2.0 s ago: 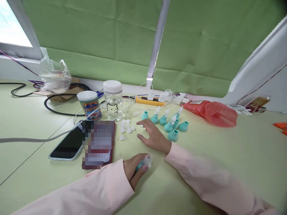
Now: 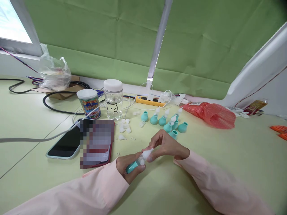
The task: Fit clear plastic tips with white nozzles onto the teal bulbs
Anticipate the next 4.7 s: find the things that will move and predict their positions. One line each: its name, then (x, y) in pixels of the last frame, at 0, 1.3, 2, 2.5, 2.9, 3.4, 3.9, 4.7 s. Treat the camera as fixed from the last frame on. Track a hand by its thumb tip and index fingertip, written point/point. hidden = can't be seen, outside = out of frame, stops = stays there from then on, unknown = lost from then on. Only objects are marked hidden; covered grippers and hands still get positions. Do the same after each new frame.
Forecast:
teal bulb with clear tip: (133, 167) (152, 126) stops
white cone nozzle: (147, 154) (156, 117) stops
white cone nozzle: hidden hidden (135, 130) (139, 134) stops
left hand: (145, 165)/(149, 154) (139, 173)/(132, 178) (139, 155)/(134, 151) (142, 157)/(135, 155) (141, 158)/(138, 152) (141, 159)/(138, 151) (141, 159)/(139, 151) (143, 158)/(140, 153)
right hand: (151, 165)/(149, 154) (126, 132)/(122, 123) (136, 135)/(133, 130) (138, 142)/(135, 139) (136, 139)/(135, 139) (145, 149)/(143, 148) (144, 154)/(141, 153) (145, 159)/(139, 152)

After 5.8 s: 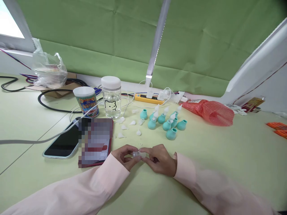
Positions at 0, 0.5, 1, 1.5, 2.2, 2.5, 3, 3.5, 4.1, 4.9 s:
teal bulb: (171, 134) (171, 134) (171, 134) (153, 151) (154, 153) (152, 155) (151, 156) (154, 162) (141, 153) (129, 160)
clear plastic tip: (138, 155) (137, 156) (138, 155) (137, 150) (139, 150) (140, 152) (140, 155) (141, 159) (131, 152) (138, 148)
white cone nozzle: (139, 133) (139, 133) (139, 133) (139, 133) (139, 133) (139, 133) (139, 133) (139, 133) (139, 133) (144, 139)
left hand: (141, 157)/(138, 152) (140, 160)/(137, 157) (140, 157)/(141, 148) (136, 153)/(137, 146) (139, 149)/(141, 152) (142, 153)/(143, 158) (142, 154)/(142, 163) (144, 160)/(144, 167) (136, 155)/(137, 149) (139, 152)/(140, 156)
right hand: (144, 158)/(139, 153) (154, 138)/(153, 129) (167, 126)/(168, 122) (156, 155)/(152, 146) (150, 156)/(148, 152) (149, 155)/(148, 153) (146, 160)/(147, 158) (148, 176)/(144, 172) (143, 164)/(142, 143) (146, 142)/(143, 136)

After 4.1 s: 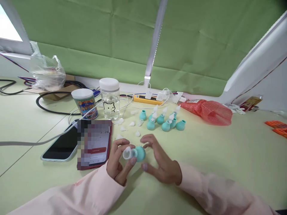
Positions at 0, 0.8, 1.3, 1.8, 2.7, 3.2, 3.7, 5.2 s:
teal bulb: (139, 154) (128, 161) (127, 163) (128, 166) (152, 148) (169, 133) stops
clear plastic tip: (130, 153) (137, 149) (136, 151) (135, 152) (157, 138) (172, 127) stops
white cone nozzle: (138, 134) (143, 140) (140, 144) (138, 146) (160, 133) (174, 123) (177, 124) (177, 124)
left hand: (135, 157)/(136, 150) (138, 153)/(139, 157) (138, 152)/(137, 159) (139, 153)/(138, 161) (136, 156)/(140, 146) (141, 173)/(146, 178) (142, 175)/(147, 180) (140, 148)/(138, 151)
right hand: (142, 165)/(141, 144) (144, 143)/(142, 137) (141, 148)/(142, 141) (137, 149)/(140, 145) (158, 133)/(158, 132) (173, 123)/(173, 123) (143, 143)/(139, 139) (145, 127)/(139, 129)

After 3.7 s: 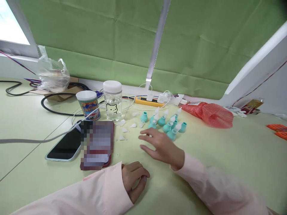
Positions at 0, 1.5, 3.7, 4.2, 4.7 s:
clear plastic tip: (142, 125) (141, 125) (139, 154) stops
left hand: (144, 176)/(149, 181) (142, 149)/(139, 152) (145, 157)/(143, 153) stops
right hand: (145, 145)/(141, 140) (146, 129)/(141, 130) (146, 157)/(137, 150) (143, 165)/(136, 149) (144, 163)/(137, 152)

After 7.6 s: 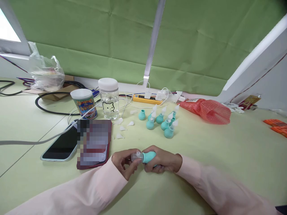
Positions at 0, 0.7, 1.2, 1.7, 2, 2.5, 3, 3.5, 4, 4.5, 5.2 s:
teal bulb: (149, 157) (143, 165) (127, 168) (126, 162) (129, 165) (126, 169) (124, 162) (126, 159) (159, 134) hidden hidden
clear plastic tip: (137, 156) (133, 154) (132, 155) (132, 149) (138, 157) (133, 154) (131, 152) (132, 151) (159, 126) hidden hidden
white cone nozzle: (119, 136) (119, 136) (120, 136) (143, 142) (146, 153) (138, 148) (135, 147) (136, 146) (160, 121) hidden hidden
left hand: (142, 159)/(142, 160) (137, 156)/(136, 157) (139, 162)/(133, 153) (136, 151)/(137, 147) (141, 160)/(143, 153) (138, 155)/(142, 156) (136, 153)/(139, 157) (136, 154)/(140, 144) (140, 167)/(139, 176) (142, 180)/(143, 185) (130, 142)/(134, 149)
right hand: (146, 173)/(145, 165) (143, 154)/(137, 146) (120, 139)/(120, 136) (145, 148)/(140, 142) (147, 157)/(144, 157) (141, 151)/(136, 150) (137, 149)/(137, 152) (138, 145)/(144, 145) (160, 121)/(162, 125) (136, 134)/(132, 127) (130, 141)/(130, 143)

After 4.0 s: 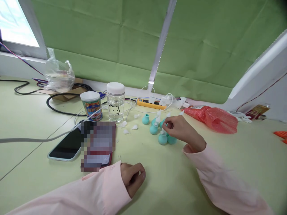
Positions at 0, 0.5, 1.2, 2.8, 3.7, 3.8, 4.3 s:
white cone nozzle: (165, 127) hidden hidden (170, 129) stops
clear plastic tip: (123, 124) (123, 124) (123, 124) (143, 153) (142, 155) stops
left hand: (143, 173)/(142, 182) (145, 186)/(145, 192) (134, 146)/(137, 153) (143, 153)/(141, 156) (142, 154)/(142, 155) (142, 154)/(142, 156) (143, 155)/(139, 156)
right hand: (164, 126)/(166, 131) (140, 138)/(137, 131) (134, 145)/(134, 147) (145, 150)/(145, 144) (143, 157)/(143, 148) stops

